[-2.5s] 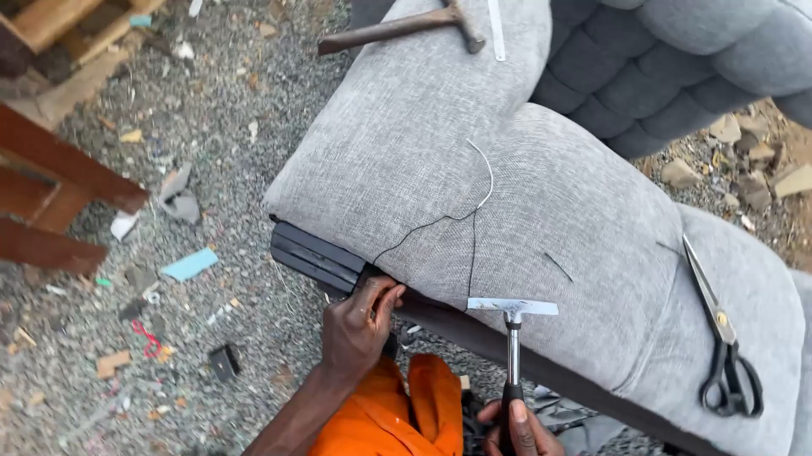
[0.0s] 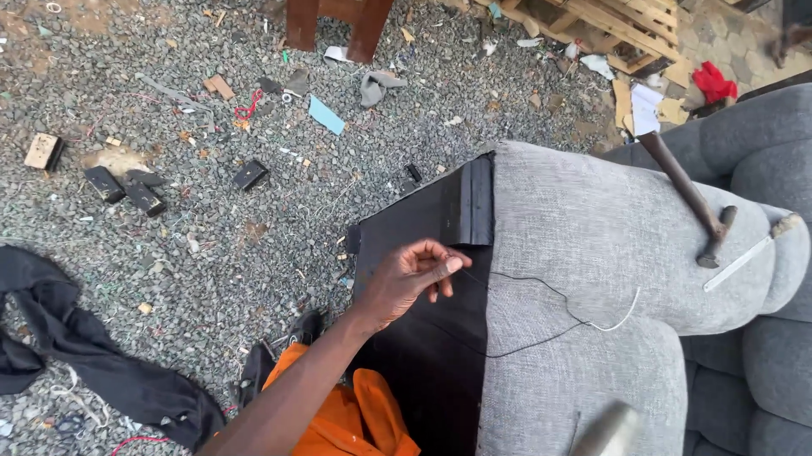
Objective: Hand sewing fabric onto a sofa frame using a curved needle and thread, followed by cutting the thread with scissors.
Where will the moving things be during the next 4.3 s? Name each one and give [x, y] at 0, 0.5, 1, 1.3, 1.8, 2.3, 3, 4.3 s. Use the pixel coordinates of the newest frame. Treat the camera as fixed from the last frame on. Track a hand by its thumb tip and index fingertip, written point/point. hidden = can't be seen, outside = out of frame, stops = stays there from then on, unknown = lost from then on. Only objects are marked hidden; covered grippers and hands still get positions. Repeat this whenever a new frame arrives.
silver tack hammer with black grip: hidden hidden [584, 418] [582, 346] [501, 284] [475, 284] [508, 279] [503, 302]
black thread: [546, 285] [540, 293] [527, 297] [516, 296] [505, 324] [499, 331] [500, 292] [494, 308]
left hand: [458, 263]/[450, 272] [463, 263]/[448, 260] [467, 296]/[458, 308] [468, 304]/[454, 309] [468, 289]/[457, 304] [471, 298]/[467, 319] [467, 297]/[460, 316] [455, 289]/[456, 293]

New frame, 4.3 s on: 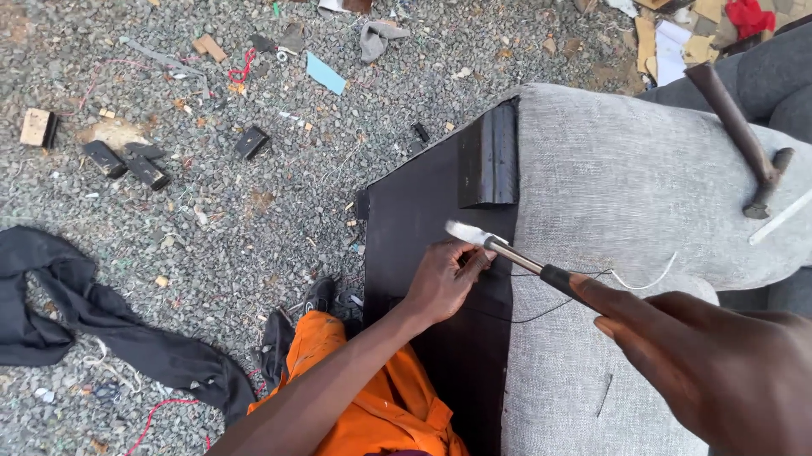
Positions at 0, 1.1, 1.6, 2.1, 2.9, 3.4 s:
silver tack hammer with black grip: [549, 274] [596, 263] [603, 271] [578, 279] [520, 259] [535, 267]
black thread: [533, 276] [559, 297] [556, 295] [557, 255] [547, 300] [552, 302]
left hand: [490, 257]/[490, 261] [520, 251]/[513, 271] [485, 227]/[492, 244] [493, 262]/[493, 279] [504, 270]/[502, 281] [507, 269]/[504, 286]
right hand: [617, 333]/[594, 291] [668, 339]/[652, 278] [671, 346]/[658, 289] [644, 349]/[625, 294] [609, 335]/[580, 274] [629, 347]/[585, 273]

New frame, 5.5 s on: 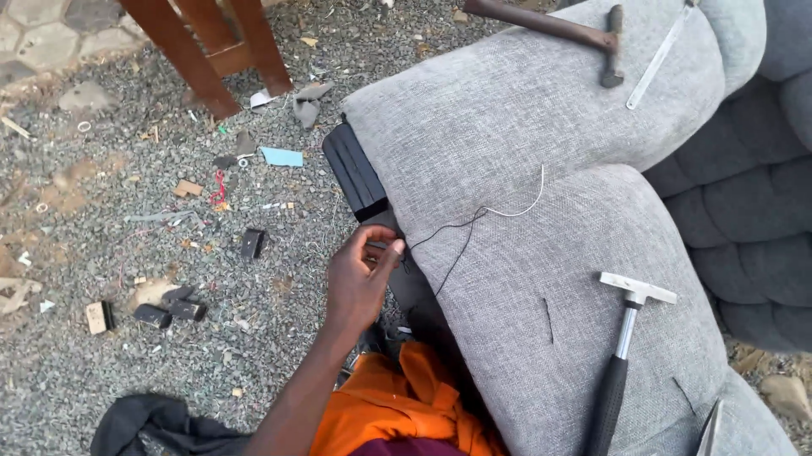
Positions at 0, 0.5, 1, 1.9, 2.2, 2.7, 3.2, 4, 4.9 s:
large black-handled scissors: [710, 428] [585, 382] [514, 356] [471, 326] [455, 320] [437, 316] [446, 320] [658, 335] [683, 376]
black thread: [457, 225] [474, 228] [479, 245] [468, 253] [466, 252] [456, 251] [458, 250] [454, 243] [442, 224]
left hand: [397, 244]/[391, 236] [407, 253]/[409, 250] [403, 277]/[402, 275] [401, 282]/[398, 287] [401, 284]/[399, 290] [401, 285]/[398, 291] [404, 289]/[401, 295] [392, 295]/[394, 290] [418, 248]/[409, 245]

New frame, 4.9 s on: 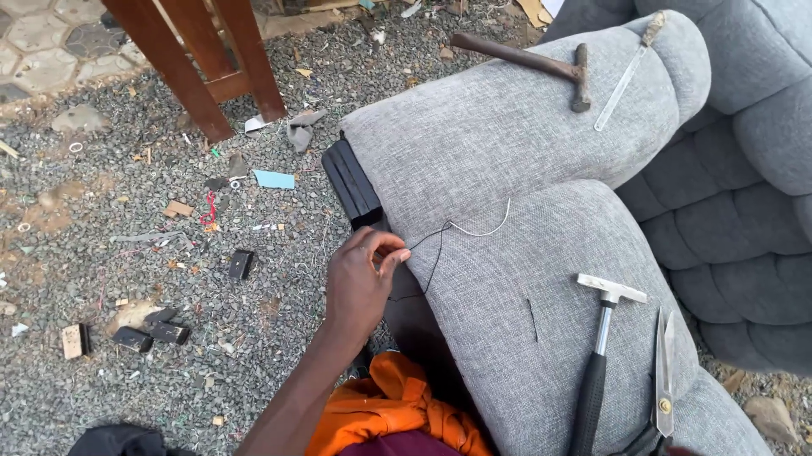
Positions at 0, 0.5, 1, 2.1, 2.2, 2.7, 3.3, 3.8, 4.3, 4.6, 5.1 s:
large black-handled scissors: [648, 380] [659, 410] stops
curved needle: [490, 232] [490, 232] [488, 252] [484, 251] [485, 251] [483, 248] [477, 249] [475, 249] [446, 220] [438, 257] [478, 444]
black thread: [431, 236] [428, 245] [432, 260] [418, 267] [418, 267] [418, 262] hidden hidden hidden hidden hidden
left hand: [408, 255]/[400, 252] [396, 274]/[389, 264] [400, 279]/[400, 278] [325, 357]/[325, 349] [321, 361]/[323, 354] [331, 337]/[333, 334] [454, 245]/[449, 235] [439, 251]/[442, 247] [414, 240]/[423, 240] [411, 286]/[420, 279] [428, 449]/[441, 446]

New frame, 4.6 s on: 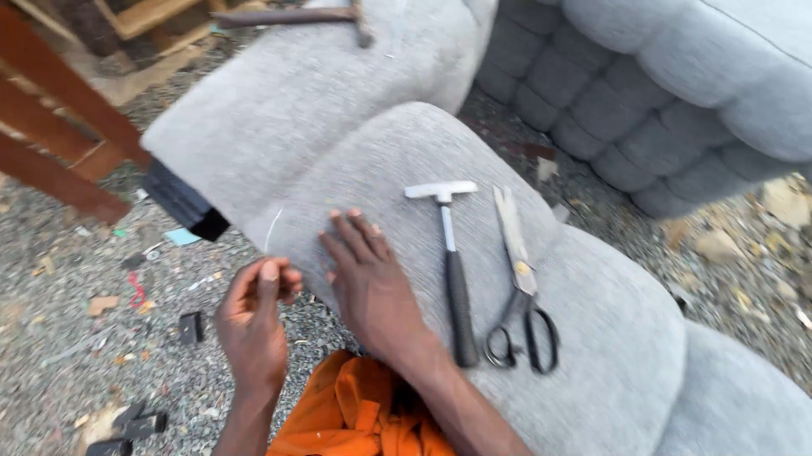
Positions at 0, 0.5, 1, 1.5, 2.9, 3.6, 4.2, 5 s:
large black-handled scissors: [523, 274] [523, 274] [523, 274] [543, 293] [675, 396] stops
curved needle: [270, 233] [389, 370] [380, 415] [489, 402] [494, 363] [611, 400] [606, 356] [624, 323]
black thread: hidden hidden outside hidden [454, 385] [535, 384] [539, 390] [534, 396]
left hand: [276, 271]/[288, 262] [366, 400]/[380, 392] [368, 438]/[382, 431] [466, 431]/[470, 417] [463, 366]/[456, 361] [562, 416]/[568, 414] [531, 392]/[536, 384] [481, 444]/[473, 447]
right hand: [331, 281]/[326, 237] [433, 428]/[426, 409] [469, 424]/[474, 382] [511, 342]/[561, 302] [498, 378]/[504, 356] [561, 409]/[547, 388] [574, 379]/[549, 380] [608, 355]/[583, 353]

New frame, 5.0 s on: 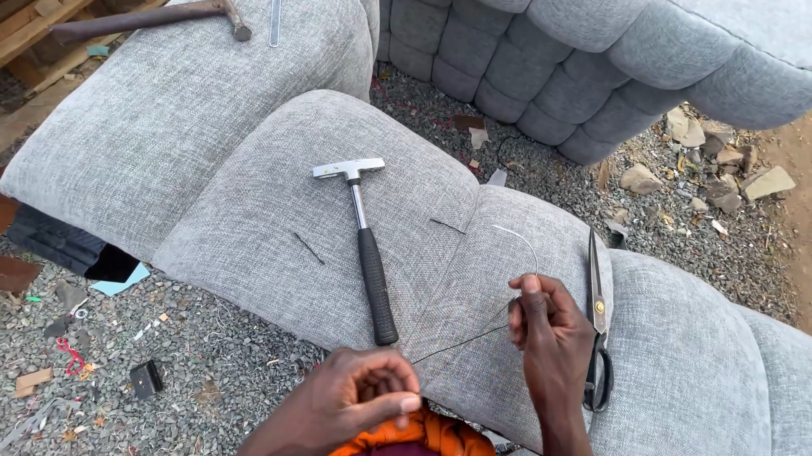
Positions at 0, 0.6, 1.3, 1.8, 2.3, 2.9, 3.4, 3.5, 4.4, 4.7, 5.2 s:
curved needle: [529, 248] [513, 254] [473, 260] stops
black thread: [463, 342] [422, 304] [420, 306] [459, 335] [478, 343] [464, 340] [489, 353] [489, 350] [475, 333] [484, 324] [474, 339]
left hand: [414, 402]/[409, 407] [277, 340]/[279, 336] [357, 311]/[368, 320] [348, 247]/[355, 250] [468, 367]/[486, 331] [427, 361]/[431, 332] [476, 363]/[481, 355] [473, 356]/[475, 350] [466, 337]/[466, 333] [448, 323]/[443, 325] [463, 330]/[467, 328]
right hand: [527, 284]/[507, 289] [504, 275]/[499, 275] [447, 346]/[446, 330] [534, 397]/[530, 386] [496, 371]/[494, 365] [511, 367]/[508, 363] [504, 369]/[500, 362] [509, 368]/[504, 362] [489, 350]/[484, 345] [523, 345]/[522, 333] [481, 352]/[481, 349]

